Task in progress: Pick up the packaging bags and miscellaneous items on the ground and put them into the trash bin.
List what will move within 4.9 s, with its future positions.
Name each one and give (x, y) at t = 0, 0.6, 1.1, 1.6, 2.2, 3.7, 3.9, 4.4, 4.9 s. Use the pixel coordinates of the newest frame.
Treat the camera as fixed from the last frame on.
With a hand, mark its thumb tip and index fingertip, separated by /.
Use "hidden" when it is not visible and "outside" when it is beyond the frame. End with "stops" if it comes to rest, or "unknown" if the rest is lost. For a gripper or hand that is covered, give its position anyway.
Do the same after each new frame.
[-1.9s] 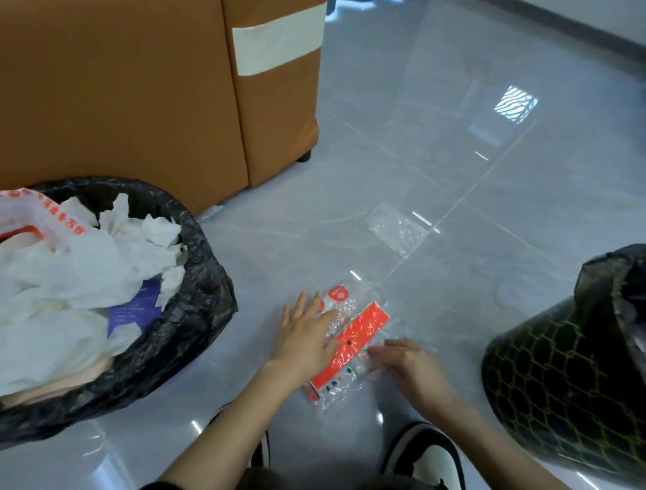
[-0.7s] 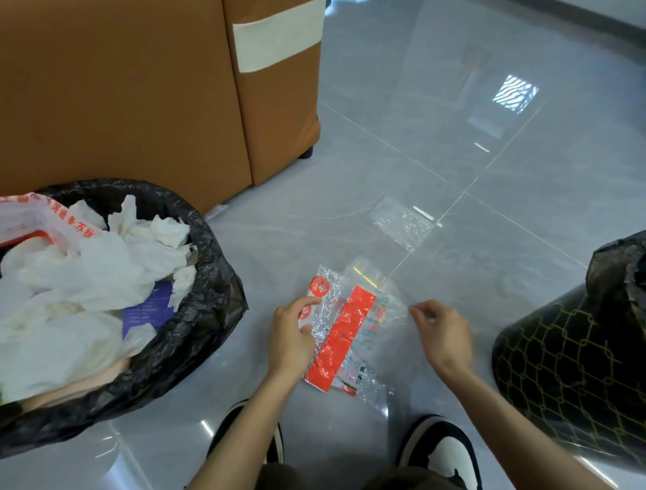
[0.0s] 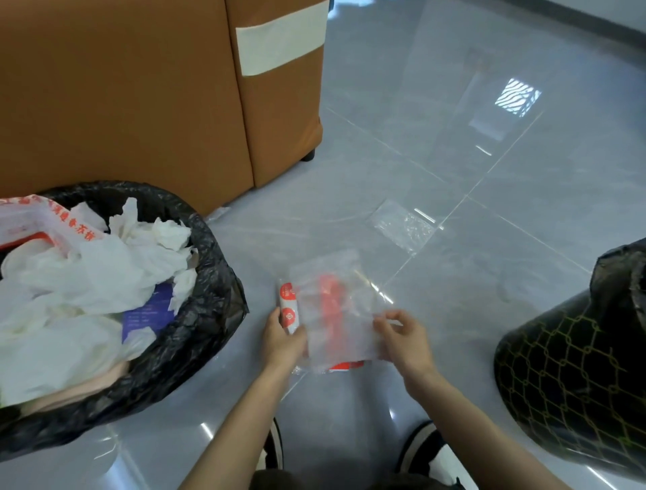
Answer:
red and clear plastic wrappers: (323, 323) (336, 332) (355, 307) outside hidden hidden outside outside outside
large frosted plastic bag: (338, 308) (327, 330) (358, 302) hidden hidden hidden outside outside outside
left hand: (300, 326)/(296, 312) (315, 347)/(305, 325) (333, 318)/(342, 283) (542, 120)/(608, 20) outside outside/(641, 286) outside/(641, 292) (615, 164)/(614, 129) (435, 185)/(442, 156)
right hand: (376, 318)/(376, 321) (367, 329)/(401, 314) (380, 292)/(376, 291) outside/(614, 41) outside outside/(625, 392) outside/(642, 369) outside (475, 243)/(460, 231)

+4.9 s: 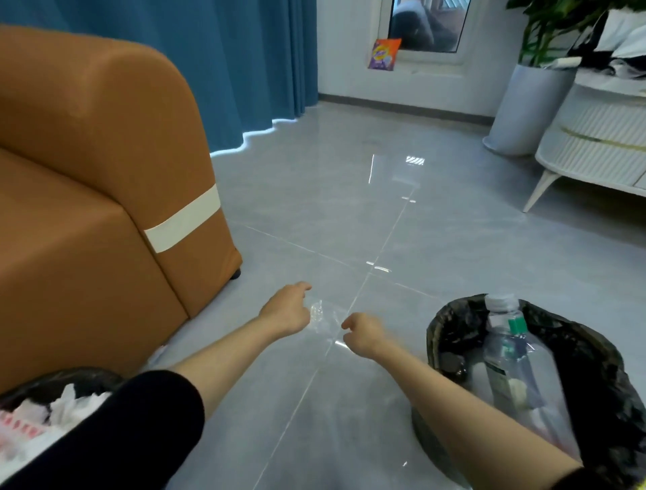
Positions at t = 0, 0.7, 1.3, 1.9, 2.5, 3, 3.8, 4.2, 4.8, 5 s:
small clear plastic bag: (325, 317) (325, 317) (297, 370) (271, 318) (69, 374) (26, 357) (510, 356) (459, 371) stops
left hand: (302, 306)/(307, 280) (282, 345)/(283, 326) (280, 375)/(281, 345) (246, 327)/(249, 296) (11, 399)/(29, 378) outside (499, 332)/(499, 310) (438, 303)/(435, 279) (303, 234)/(306, 220) (291, 173)/(294, 165)
right hand: (350, 333)/(343, 323) (326, 353)/(320, 335) (305, 377)/(302, 346) (276, 330)/(282, 326) (74, 384)/(66, 372) outside/(13, 352) (557, 350)/(544, 346) (509, 338)/(485, 312) (364, 238)/(356, 230) (367, 166)/(357, 161)

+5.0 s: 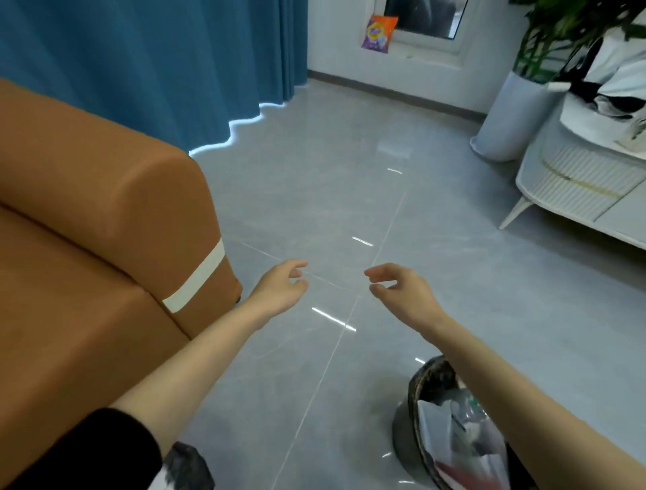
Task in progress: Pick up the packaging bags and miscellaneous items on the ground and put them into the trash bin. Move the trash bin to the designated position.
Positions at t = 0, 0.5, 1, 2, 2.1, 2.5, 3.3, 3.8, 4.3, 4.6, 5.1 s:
clear plastic bottle with white cap: (635, 131) (635, 131) (635, 131) (635, 131) (635, 131) (635, 131) (635, 131) (638, 129) outside outside outside
left hand: (305, 278)/(305, 259) outside unknown
right hand: (374, 283)/(364, 272) outside unknown

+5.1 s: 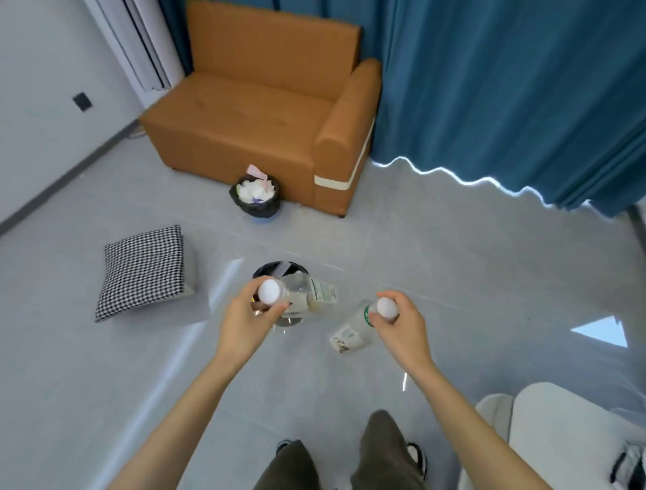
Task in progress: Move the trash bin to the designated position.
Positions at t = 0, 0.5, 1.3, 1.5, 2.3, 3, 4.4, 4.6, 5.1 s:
clear plastic bottle with white cap: (300, 294) (198, 262) (228, 224) (239, 229) (255, 248) (265, 269) (258, 278) stops
clear plastic bottle with white cap: (358, 328) (269, 280) (274, 263) (274, 271) (279, 280) (284, 290) stops
left hand: (288, 301)/(280, 282) (172, 258)/(162, 244) (215, 210)/(216, 202) (228, 218)/(230, 210) (251, 237)/(257, 230) (267, 254)/(273, 249) (253, 268)/(260, 262) (249, 263)/(251, 256) (251, 281)/(255, 277)
right hand: (371, 313)/(375, 297) (266, 262)/(271, 249) (271, 242)/(282, 242) (272, 253)/(282, 254) (286, 265)/(294, 265) (289, 285)/(303, 270) (259, 291)/(265, 290) (268, 297)/(273, 296) (277, 314)/(287, 316)

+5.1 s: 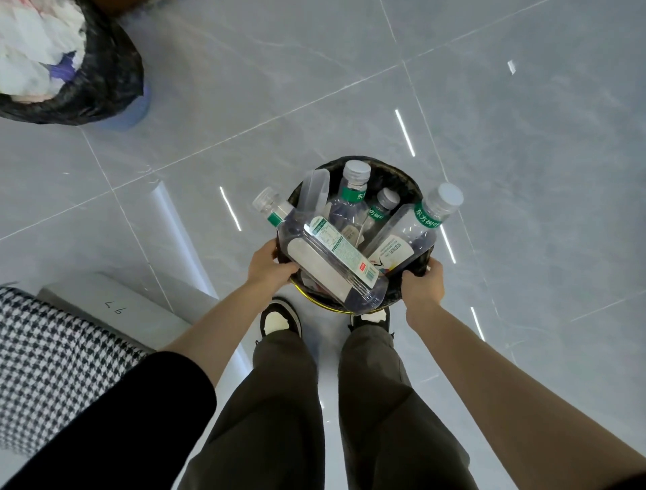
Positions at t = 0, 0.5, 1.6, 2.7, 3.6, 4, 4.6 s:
left hand: (301, 264)/(293, 246) (285, 270)/(290, 245) unknown
right hand: (412, 276)/(425, 257) (428, 286)/(438, 271) unknown

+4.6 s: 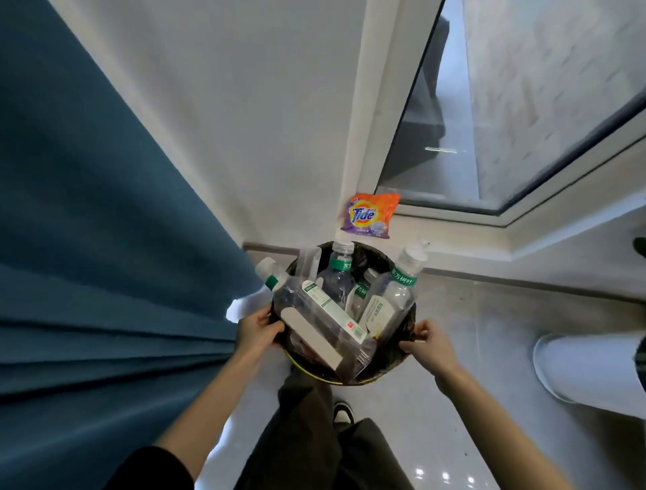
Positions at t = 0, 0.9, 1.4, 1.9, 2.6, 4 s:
black trash bin with gold pattern and rim: (343, 313) (321, 288) (317, 290) stops
left hand: (284, 325)/(282, 302) (286, 277)/(284, 267) (286, 282)/(284, 275) (284, 283)/(283, 273) (287, 249)/(283, 240) outside
right hand: (402, 344)/(409, 335) (349, 289)/(351, 283) (343, 292)/(344, 287) (343, 291)/(345, 285) (347, 251)/(349, 249) outside

